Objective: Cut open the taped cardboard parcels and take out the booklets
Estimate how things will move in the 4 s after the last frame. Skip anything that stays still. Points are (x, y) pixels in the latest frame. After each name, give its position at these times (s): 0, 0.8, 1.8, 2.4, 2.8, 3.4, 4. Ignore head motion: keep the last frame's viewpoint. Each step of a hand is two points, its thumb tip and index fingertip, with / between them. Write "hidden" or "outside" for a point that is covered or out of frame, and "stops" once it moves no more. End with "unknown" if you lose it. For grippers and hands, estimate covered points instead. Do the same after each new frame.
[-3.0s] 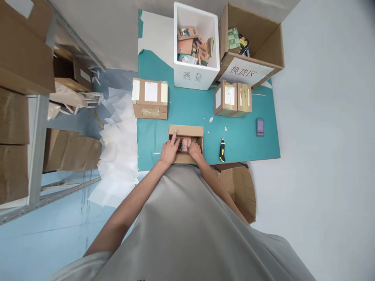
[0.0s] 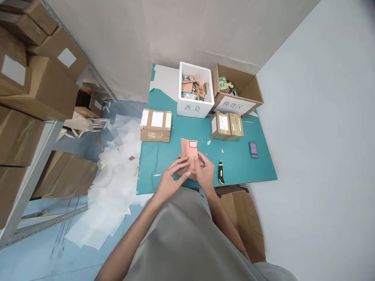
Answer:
pink illustrated booklet: (189, 155) (184, 155) (185, 160) (199, 167) (191, 163) (182, 159) (182, 161)
left hand: (188, 171)/(189, 162) (188, 174)/(188, 168) (178, 169)/(175, 161) (195, 182)/(201, 180) (186, 172)/(187, 167) (171, 164)/(169, 160) (165, 159)/(169, 161)
right hand: (193, 157)/(192, 152) (188, 161)/(185, 157) (191, 162)/(188, 160) (199, 162)/(195, 156) (197, 161)/(194, 156) (197, 162)/(195, 161) (190, 164)/(187, 165)

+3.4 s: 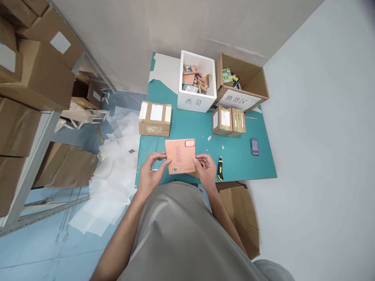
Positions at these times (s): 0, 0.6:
left hand: (168, 161)/(167, 157) (163, 155)/(167, 156)
right hand: (196, 159)/(194, 158) (189, 160)/(186, 162)

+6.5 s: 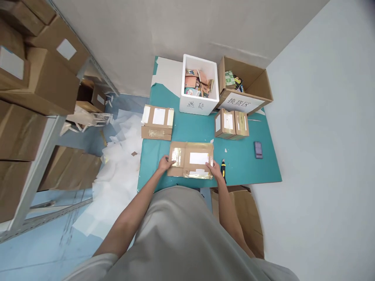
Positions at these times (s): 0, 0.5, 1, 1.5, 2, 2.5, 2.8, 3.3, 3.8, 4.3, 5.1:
brown cardboard box with white label: (190, 160) (186, 163) (191, 155) (236, 227) outside outside outside outside hidden hidden hidden
black and yellow utility knife: (223, 169) (223, 169) (223, 169) (223, 169) (223, 169) (223, 169) (223, 169) (223, 169) (223, 169) (222, 172) (239, 160)
left hand: (177, 162)/(170, 159) (168, 165)/(168, 160) (173, 158)/(172, 156) (222, 236)/(220, 220) outside outside outside (207, 216)/(209, 212) (191, 171)/(193, 167) (208, 158)/(209, 155) (232, 131)/(219, 122)
right hand: (205, 162)/(206, 161) (207, 161)/(205, 158) (219, 161)/(216, 157) (227, 251)/(223, 241) outside unknown

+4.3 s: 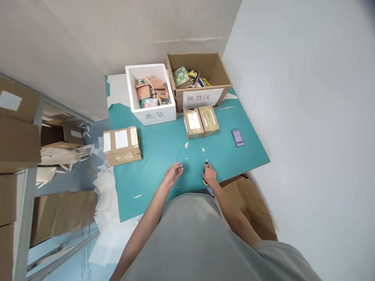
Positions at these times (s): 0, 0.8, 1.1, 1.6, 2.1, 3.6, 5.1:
small taped parcel with white labels: (193, 123) (190, 121) (192, 126) (178, 173) (176, 174) (177, 178) (177, 179)
black and yellow utility knife: (206, 173) (220, 155) (221, 155) (223, 154) (225, 158) stops
left hand: (180, 167)/(181, 163) (202, 129)/(186, 124) (200, 135)/(187, 127) (174, 190)/(166, 171) (170, 195)/(167, 187) (163, 187)/(161, 181) (161, 194)/(160, 190)
right hand: (205, 172)/(205, 166) (220, 162)/(219, 158) (221, 162)/(220, 157) (223, 159)/(223, 155) (193, 178)/(191, 169) (193, 178)/(193, 173) (192, 185)/(192, 179)

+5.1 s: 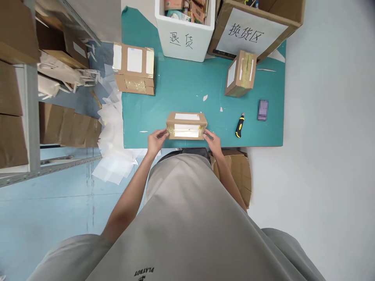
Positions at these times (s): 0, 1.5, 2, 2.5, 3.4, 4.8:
small taped parcel with white labels: (187, 126) (194, 123) (169, 125) (182, 125) (200, 113) (200, 108)
left hand: (169, 134)/(168, 131) (183, 132)/(180, 124) (153, 134)/(154, 132) (165, 131)/(164, 130) (184, 125)/(181, 122) (186, 108)/(184, 107)
right hand: (203, 135)/(202, 131) (208, 130)/(206, 128) (160, 148)/(156, 138) (194, 128)/(197, 122) (216, 123)/(215, 120) (235, 128)/(237, 126)

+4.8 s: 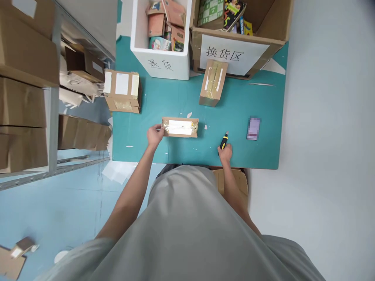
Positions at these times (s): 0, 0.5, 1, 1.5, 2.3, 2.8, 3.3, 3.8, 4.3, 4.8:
small taped parcel with white labels: (180, 127) (172, 141) (165, 143) (167, 143) (168, 142) (169, 142) (177, 143) (181, 145) stops
black and yellow utility knife: (223, 143) (187, 141) (160, 146) (157, 145) (154, 146) (171, 145) (187, 144) (192, 146) stops
left hand: (164, 128)/(163, 126) (155, 144)/(156, 141) (151, 148)/(155, 141) (152, 148)/(155, 140) (152, 147)/(154, 140) (152, 147)/(153, 140) (159, 148)/(160, 141) (176, 145)/(169, 133) stops
right hand: (219, 147)/(224, 145) (186, 145)/(190, 143) (160, 149)/(169, 145) (159, 147)/(166, 143) (164, 145)/(163, 143) unknown

